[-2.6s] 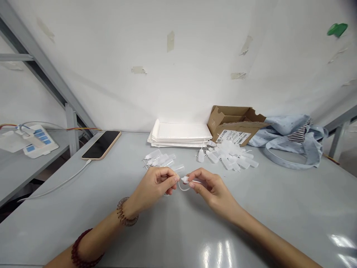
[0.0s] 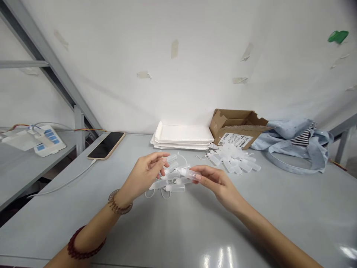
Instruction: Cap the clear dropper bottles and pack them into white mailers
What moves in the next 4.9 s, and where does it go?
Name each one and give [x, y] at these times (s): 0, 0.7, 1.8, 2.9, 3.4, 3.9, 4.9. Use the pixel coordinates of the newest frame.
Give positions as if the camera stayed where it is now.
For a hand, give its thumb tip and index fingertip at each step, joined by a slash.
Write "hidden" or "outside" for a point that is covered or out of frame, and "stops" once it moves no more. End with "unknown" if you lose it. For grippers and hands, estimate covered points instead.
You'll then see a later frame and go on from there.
left hand: [167, 159]/[170, 157] [171, 163]/[173, 169] [173, 165]/[176, 171] [175, 167]/[177, 174] [174, 167]/[176, 175] [175, 168]/[177, 174] [175, 172]/[177, 176]

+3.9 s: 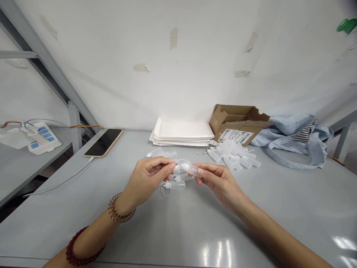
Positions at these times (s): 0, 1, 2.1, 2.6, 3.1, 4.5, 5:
clear dropper bottle: [192, 170] [193, 169] [186, 172] [174, 173] [174, 173] hidden hidden
clear dropper bottle: hidden hidden hidden [237, 146] [232, 140] [198, 169] [196, 174]
left hand: [175, 166]/[177, 171] [175, 169]/[177, 174] [172, 170]/[171, 177] [160, 169]/[158, 178] [164, 162]/[164, 169] [179, 169]/[179, 171] [180, 172]/[181, 172]
right hand: [199, 170]/[189, 166] [199, 171]/[191, 168] [203, 165]/[198, 159] [235, 145]/[235, 143] [232, 143]/[231, 138] [204, 173]/[194, 164] [202, 178]/[191, 170]

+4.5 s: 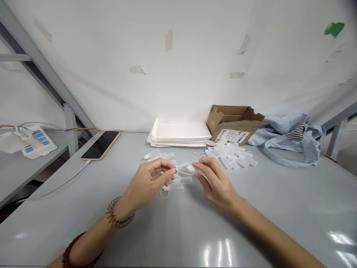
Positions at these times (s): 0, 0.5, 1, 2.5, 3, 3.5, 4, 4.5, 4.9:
clear dropper bottle: [196, 170] [193, 174] [192, 176] [190, 181] [191, 179] [191, 173] [176, 175] [176, 175] hidden
clear dropper bottle: hidden hidden hidden hidden hidden hidden [226, 147] [230, 146] [208, 161]
left hand: [177, 170]/[177, 172] [177, 173]/[178, 173] [178, 174]/[178, 175] [180, 180]/[177, 181] [181, 183]/[184, 177] [177, 176]/[178, 179] [163, 165]/[162, 167] [162, 163]/[162, 162] [177, 174]/[179, 165]
right hand: [201, 173]/[191, 165] [199, 178]/[188, 170] [198, 180]/[188, 172] [198, 184]/[184, 180] [195, 185]/[184, 179] [198, 175]/[193, 166] [218, 148]/[215, 142] [228, 144]/[221, 141] [209, 164]/[211, 160]

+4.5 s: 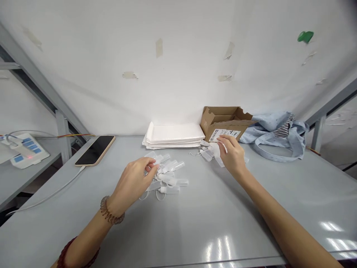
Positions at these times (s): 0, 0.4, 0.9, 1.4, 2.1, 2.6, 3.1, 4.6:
clear dropper bottle: [223, 145] [199, 160] [198, 163] [189, 173] [189, 173] [189, 174] [191, 174] [188, 178]
left hand: [158, 165]/[157, 164] [172, 174]/[174, 166] [183, 187]/[187, 190] [169, 167]/[170, 170] [172, 173]/[174, 175] [172, 173]/[175, 175] [173, 176]/[177, 178] [175, 181]/[179, 186]
right hand: [220, 143]/[214, 140] [202, 163]/[203, 159] [199, 164]/[202, 163] [190, 175]/[190, 170] [191, 175]/[189, 172] [190, 175]/[189, 172] [190, 175]/[189, 172] [188, 179]/[184, 180]

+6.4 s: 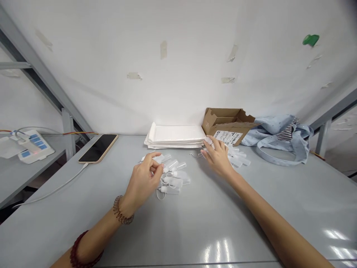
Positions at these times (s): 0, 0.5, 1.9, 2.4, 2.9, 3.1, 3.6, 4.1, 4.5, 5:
clear dropper bottle: [209, 141] [206, 147] [190, 171] [189, 172] [190, 174] [189, 176] [190, 177] [190, 178] [184, 171] [173, 166]
left hand: [163, 164]/[162, 156] [170, 170]/[171, 160] [168, 168]/[172, 168] [169, 170]/[171, 168] [169, 172]/[173, 173] [170, 173]/[174, 174] [172, 176]/[177, 177] [173, 177]/[178, 180] [170, 172]/[172, 172] [159, 167]/[160, 172]
right hand: [204, 149]/[202, 143] [209, 153]/[209, 145] [191, 177]/[192, 170] [191, 178]/[192, 172] [192, 178]/[189, 173] [191, 179]/[188, 175] [189, 181]/[186, 176] [188, 181]/[184, 178] [200, 158]/[196, 158] [215, 149]/[211, 149]

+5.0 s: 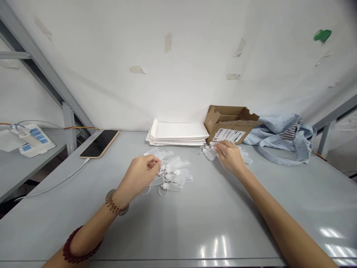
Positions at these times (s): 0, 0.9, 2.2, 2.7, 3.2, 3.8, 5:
clear dropper bottle: [220, 147] [202, 153] [194, 166] [193, 167] [190, 171] [187, 173] [184, 166]
left hand: [162, 163]/[162, 169] [174, 166]/[177, 165] [175, 170]/[179, 172] [174, 171]/[179, 174] [174, 174]/[180, 179] [173, 176]/[179, 182] [170, 167]/[172, 172]
right hand: [217, 147]/[213, 147] [206, 158]/[207, 153] [199, 171]/[198, 164] [200, 171]/[196, 167] [202, 172]/[193, 171] [198, 174]/[190, 173] [195, 169]/[192, 161]

